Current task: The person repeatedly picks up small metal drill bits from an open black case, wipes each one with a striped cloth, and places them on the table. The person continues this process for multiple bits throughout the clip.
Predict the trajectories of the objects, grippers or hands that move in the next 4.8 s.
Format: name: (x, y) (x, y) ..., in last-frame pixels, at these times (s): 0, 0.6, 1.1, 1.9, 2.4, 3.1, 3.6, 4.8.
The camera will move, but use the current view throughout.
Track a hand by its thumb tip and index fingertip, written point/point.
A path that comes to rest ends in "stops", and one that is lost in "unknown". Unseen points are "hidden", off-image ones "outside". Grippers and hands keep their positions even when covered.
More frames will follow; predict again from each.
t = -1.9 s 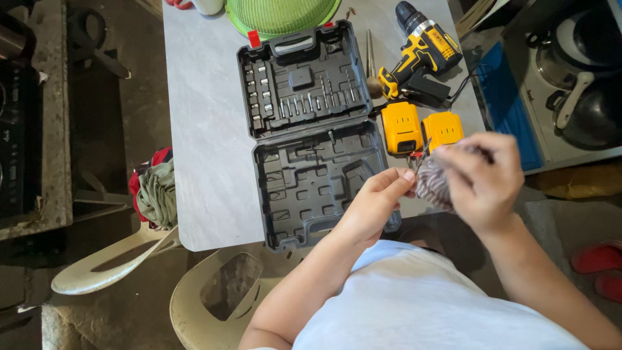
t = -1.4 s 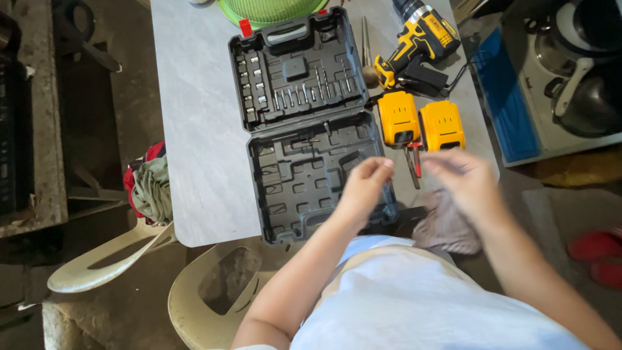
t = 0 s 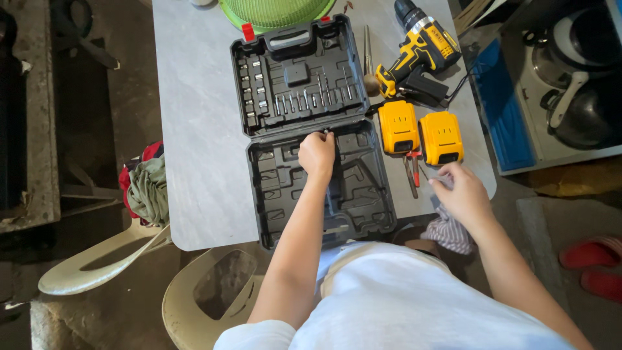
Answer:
striped cloth: (448, 231) (417, 218) (426, 226) (438, 236) (446, 240) (423, 247) (431, 243) (428, 239)
silver socket adapter bit: (327, 133) (412, 198) (411, 207) (428, 213) (418, 222) (417, 201) (425, 204) (417, 201)
left hand: (331, 133)/(325, 139) (415, 193)/(406, 184) (417, 203)/(420, 179) (429, 204)/(440, 182) (427, 211)/(424, 200) (412, 196)/(424, 186) (423, 197)/(431, 184) (422, 198)/(423, 174)
right hand: (435, 182)/(445, 175) (426, 181)/(418, 170) (447, 196)/(452, 190) (452, 202)/(450, 196) (449, 214)/(445, 192) (429, 201)/(425, 190) (440, 180)/(437, 171) (445, 193)/(443, 183)

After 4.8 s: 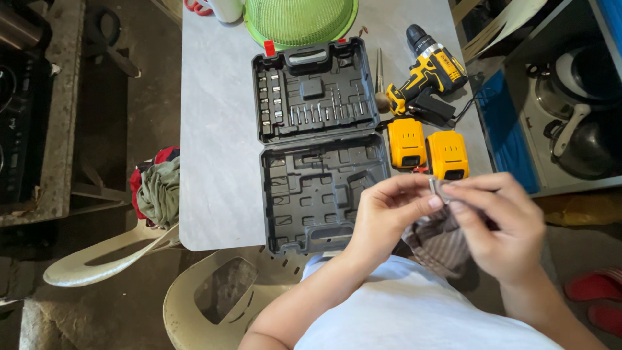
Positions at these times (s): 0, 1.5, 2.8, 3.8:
striped cloth: (439, 239) (415, 230) (432, 222) (429, 222)
silver socket adapter bit: (434, 188) (412, 186) (422, 177) (431, 171)
left hand: (433, 203)/(435, 181) (410, 190)/(411, 177) (417, 188)/(418, 160) (419, 184)/(427, 166)
right hand: (456, 197)/(454, 186) (424, 192)/(422, 183) (438, 182)/(439, 174) (441, 176)/(440, 167)

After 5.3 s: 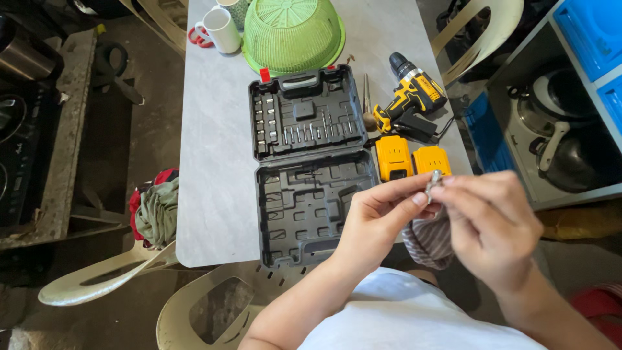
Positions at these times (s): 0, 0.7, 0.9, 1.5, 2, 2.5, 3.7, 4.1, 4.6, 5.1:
striped cloth: (430, 237) (439, 232) (423, 240) (430, 230) (409, 225) (420, 217) (448, 210) (448, 226) (442, 226) (432, 228)
silver socket adapter bit: (433, 185) (424, 186) (418, 183) (420, 180) (404, 163) (413, 163) (422, 176) (423, 183) (427, 171) (424, 167)
left hand: (420, 198)/(432, 177) (417, 207)/(420, 178) (410, 200)/(415, 173) (409, 194)/(418, 169) (398, 182)/(403, 154) (414, 182)/(414, 154) (412, 181)/(391, 149) (408, 189)/(396, 172) (408, 184)/(395, 174) (420, 185)/(402, 173)
right hand: (446, 190)/(442, 186) (437, 191)/(434, 182) (430, 201)/(423, 192) (433, 179)/(425, 172) (416, 182)/(409, 174) (419, 157)/(413, 146) (480, 155)/(484, 146) (460, 183)/(463, 180) (451, 174)/(452, 167) (444, 170)/(440, 161)

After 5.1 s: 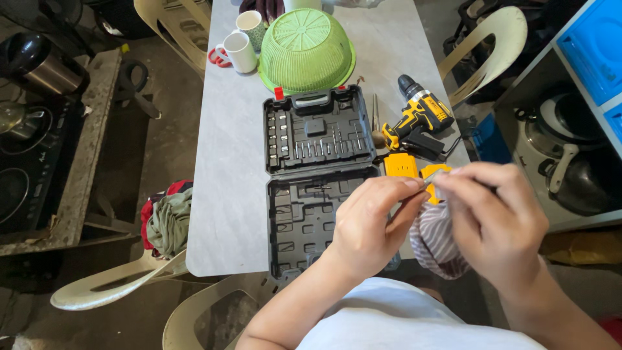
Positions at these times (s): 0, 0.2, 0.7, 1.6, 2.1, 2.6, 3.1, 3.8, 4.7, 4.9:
striped cloth: (437, 239) (435, 237) (440, 248) (444, 252) (441, 237) (421, 252) (429, 240) (446, 225) (446, 284) (442, 283)
silver socket adapter bit: (430, 181) (429, 190) (435, 199) (433, 199) (424, 189) (422, 197) (425, 190) (430, 194) (432, 233) (428, 229)
left hand: (426, 197)/(410, 184) (427, 199)/(412, 191) (423, 236)/(421, 223) (424, 243)/(424, 231) (418, 219)/(407, 217) (417, 205)/(411, 187) (408, 198)/(421, 176) (413, 200)/(429, 183) (398, 229)/(398, 224) (378, 232)/(366, 239)
right hand: (448, 185)/(445, 176) (451, 183)/(443, 174) (459, 200)/(451, 189) (458, 199)/(453, 189) (446, 183)/(445, 169) (420, 201)/(418, 186) (442, 196)/(446, 189) (474, 171)/(472, 168) (438, 233)/(442, 232) (429, 232)/(435, 233)

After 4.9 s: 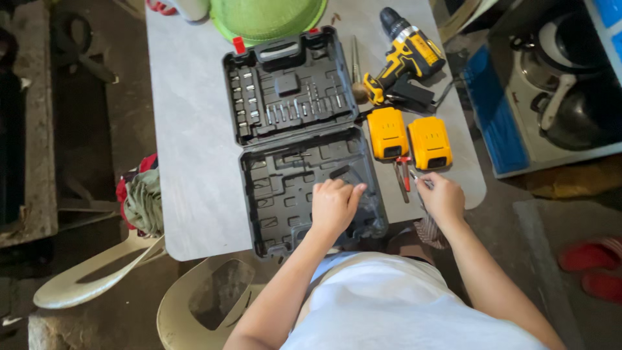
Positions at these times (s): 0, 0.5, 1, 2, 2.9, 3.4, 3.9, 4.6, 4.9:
striped cloth: (429, 228) (432, 232) (401, 228) (413, 220) (436, 237) (471, 231) (469, 229) (437, 178) (409, 178)
small dark metal bit: (296, 157) (296, 157) (299, 156) (348, 163) (429, 185) (426, 193) hidden hidden hidden
left hand: (362, 188)/(350, 196) (306, 192)/(302, 190) (297, 162)/(300, 159) (350, 170)/(349, 164) (431, 190)/(432, 187) (432, 199)/(423, 192) (423, 187)/(414, 185) (441, 179)/(424, 182) (340, 174)/(332, 167)
right hand: (416, 180)/(422, 179) (416, 191)/(423, 187) (376, 193)/(379, 187) (415, 181)/(418, 172) (435, 199)/(436, 197) (442, 196)/(443, 192) (435, 195)/(438, 192) (424, 161)/(419, 141) (393, 146)/(393, 136)

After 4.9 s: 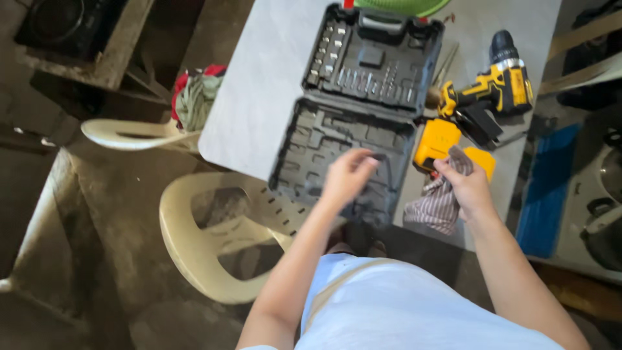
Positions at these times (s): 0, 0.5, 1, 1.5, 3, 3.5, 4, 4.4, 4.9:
striped cloth: (436, 200) (413, 197) (410, 195) (426, 206) (417, 189) (438, 181) (467, 162) (475, 159) (466, 155)
black plastic tool case: (360, 105) (351, 130) (353, 120) stops
long twist drill bit: (412, 86) (412, 86) (412, 86) hidden (415, 140) (435, 138) (453, 140) (451, 149) (447, 138)
left hand: (375, 162)/(370, 152) (301, 108)/(290, 99) (308, 97)/(302, 82) (406, 94)/(400, 93) (414, 153)/(426, 137) (424, 158)/(431, 147) (435, 161)/(450, 143) (436, 162)/(454, 145) (434, 159)/(445, 142)
right hand: (439, 163)/(444, 154) (403, 167)/(413, 166) (407, 167)/(415, 167) (421, 175)/(432, 171) (420, 157)/(416, 143) (452, 157)/(451, 138) (458, 165)/(453, 147) (477, 161)/(466, 138) (477, 143)/(470, 121)

